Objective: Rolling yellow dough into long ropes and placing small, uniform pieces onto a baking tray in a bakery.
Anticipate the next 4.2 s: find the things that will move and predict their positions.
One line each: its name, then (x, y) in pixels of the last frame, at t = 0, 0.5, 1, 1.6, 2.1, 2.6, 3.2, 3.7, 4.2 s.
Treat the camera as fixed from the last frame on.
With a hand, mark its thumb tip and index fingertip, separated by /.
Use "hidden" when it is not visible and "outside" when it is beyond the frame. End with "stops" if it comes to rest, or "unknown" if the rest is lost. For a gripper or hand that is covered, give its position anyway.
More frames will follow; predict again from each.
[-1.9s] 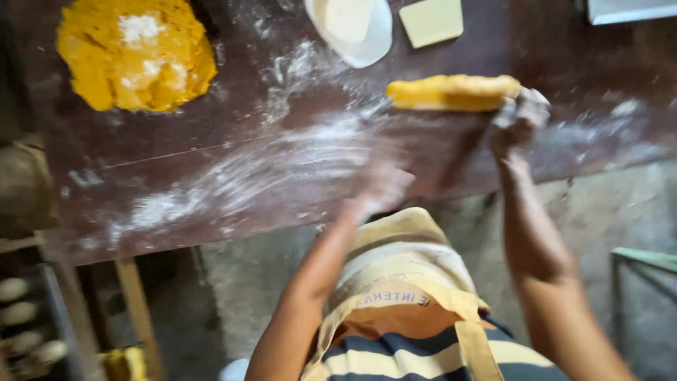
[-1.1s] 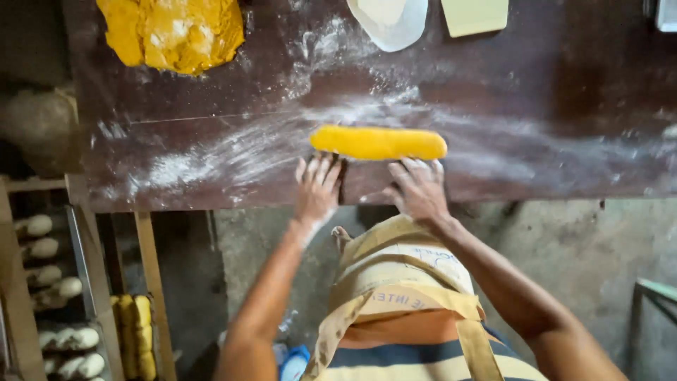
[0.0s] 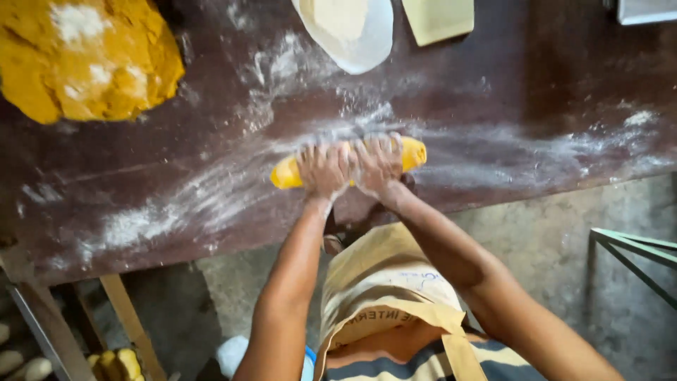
yellow dough rope: (349, 162) (353, 197) (355, 200) (346, 158) (359, 203) (369, 221) (369, 194) (360, 178) (379, 199)
left hand: (346, 151)/(338, 150) (351, 219)/(346, 205) (348, 208)/(340, 192) (326, 124)/(296, 102) (316, 200)/(305, 197) (325, 237)/(304, 220) (316, 212)/(297, 189) (357, 166)/(329, 146) (373, 218)/(353, 190)
right hand: (350, 155)/(353, 141) (356, 209)/(361, 199) (353, 209)/(355, 192) (346, 132)/(367, 92) (403, 191)/(411, 177) (407, 223)/(429, 205) (411, 193)/(413, 156) (369, 164)/(380, 133) (385, 215)/(397, 181)

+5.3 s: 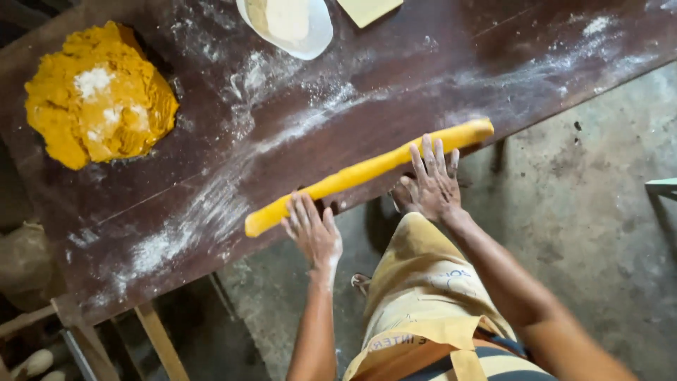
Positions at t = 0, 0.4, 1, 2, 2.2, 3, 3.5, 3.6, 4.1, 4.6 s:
yellow dough rope: (368, 169) (349, 103) (377, 162) (384, 174) (386, 118) (379, 131) (378, 124) (384, 138) (379, 96) (405, 84)
left hand: (329, 205)/(304, 190) (256, 100)/(228, 92) (283, 191)/(255, 179) (239, 197)/(216, 193) (199, 152)/(172, 154) (362, 147)/(342, 126) (360, 139)/(333, 123) (374, 164)/(347, 147) (364, 74)/(338, 57) (386, 87)/(359, 73)
right hand: (396, 178)/(407, 144) (389, 51)/(402, 8) (454, 131)/(461, 100) (494, 97)/(502, 65) (481, 18)/outside (363, 154)/(357, 125) (368, 142)/(370, 106) (384, 167)/(387, 129) (380, 80)/(385, 42) (436, 70)/(431, 37)

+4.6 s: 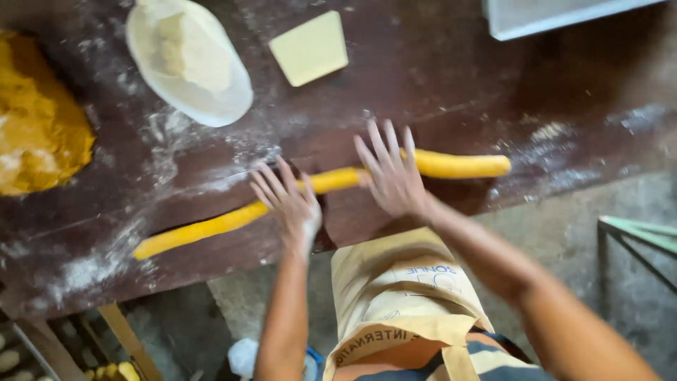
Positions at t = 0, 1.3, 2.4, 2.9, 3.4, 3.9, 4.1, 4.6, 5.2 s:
yellow dough rope: (323, 182) (386, 180) (389, 217) (323, 193) (309, 245) (284, 200) (302, 238) (279, 204) (271, 212)
left hand: (306, 177)/(277, 158) (455, 122)/(431, 96) (593, 183)/(590, 158) (479, 181)/(463, 178) (279, 254)/(257, 237) (246, 177)/(217, 158) (273, 259)/(248, 238) (214, 194)/(190, 176) (170, 204)/(148, 184)
right hand: (357, 174)/(356, 138) (485, 113)/(518, 70) (599, 194)/(623, 154) (536, 156)/(534, 131) (304, 255)/(303, 228) (275, 184)/(272, 155) (295, 258)/(288, 232) (244, 196)/(241, 159) (205, 209)/(194, 172)

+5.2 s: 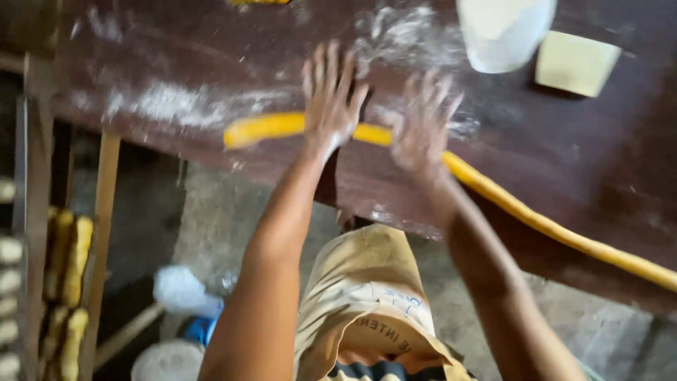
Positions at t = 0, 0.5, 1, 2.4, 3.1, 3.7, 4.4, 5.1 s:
yellow dough rope: (461, 169) (436, 205) (341, 166) (360, 161) (305, 157) (309, 150) (359, 179) (386, 162)
left hand: (363, 92)/(347, 57) (302, 163)/(284, 134) (250, 150)/(229, 113) (206, 139)/(195, 105) (152, 136)/(147, 106) (129, 120)/(128, 91) (192, 132)/(196, 114) (285, 154)/(265, 120)
right hand: (385, 121)/(412, 80) (318, 202)/(328, 166) (293, 167)/(306, 135) (206, 157)/(219, 120) (178, 169)/(189, 134) (123, 134)/(147, 102) (247, 167)/(268, 146) (320, 180)/(331, 146)

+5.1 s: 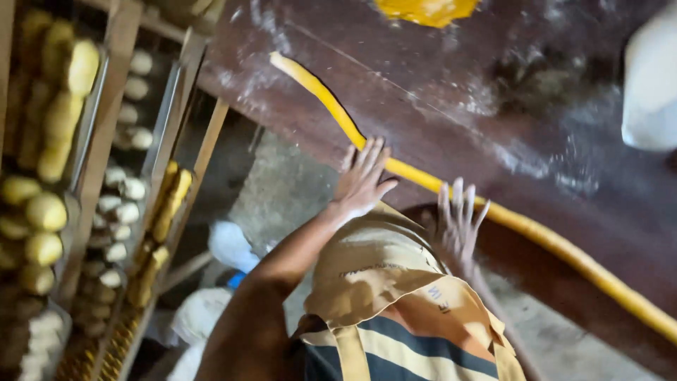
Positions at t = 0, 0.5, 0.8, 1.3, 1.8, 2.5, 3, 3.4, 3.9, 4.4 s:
yellow dough rope: (497, 213) (465, 181) (413, 182) (404, 152) (442, 207) (523, 250) (574, 258) (530, 273) (583, 293) (600, 303)
left hand: (396, 176)/(385, 139) (348, 67)/(337, 29) (296, 127)/(286, 93) (283, 52)/(285, 36) (267, 35)/(264, 4) (486, 254)/(499, 232) (552, 230)/(567, 207) (530, 281)/(545, 260) (564, 297)/(574, 272) (591, 303)/(603, 276)
right hand: (426, 210)/(446, 183) (432, 147)/(461, 127) (343, 170)/(358, 142) (315, 97)/(332, 67) (330, 107)/(353, 91) (528, 270)/(564, 258) (550, 230)/(588, 213) (523, 286)/(555, 272) (600, 341)/(636, 320) (653, 351)/outside

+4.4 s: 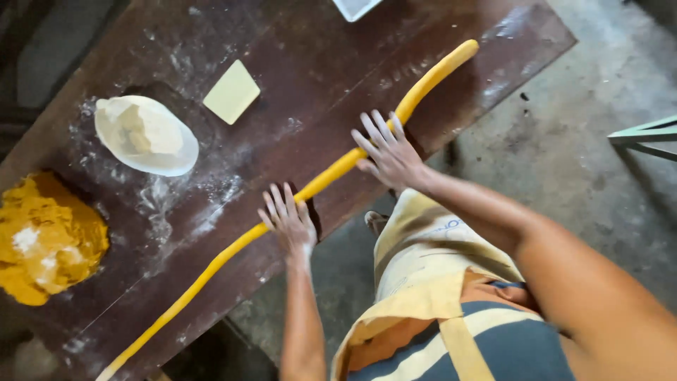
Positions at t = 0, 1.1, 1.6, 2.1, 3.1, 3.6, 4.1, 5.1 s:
yellow dough rope: (291, 202) (301, 195) (306, 209) (331, 173) (344, 157) (344, 158) (346, 150) (369, 125)
left hand: (301, 201)/(285, 185) (368, 86)/(338, 87) (468, 134)/(452, 112) (444, 56)/(423, 42) (511, 15)/(479, 3) (519, 42)/(478, 35) (521, 56)/(484, 49) (540, 36)/(514, 19)
right hand: (355, 165)/(349, 131) (407, 76)/(397, 46) (491, 127)/(490, 91) (470, 36)/outside (513, 34)/outside (528, 69)/(524, 22) (535, 71)/(529, 29) (559, 32)/(543, 2)

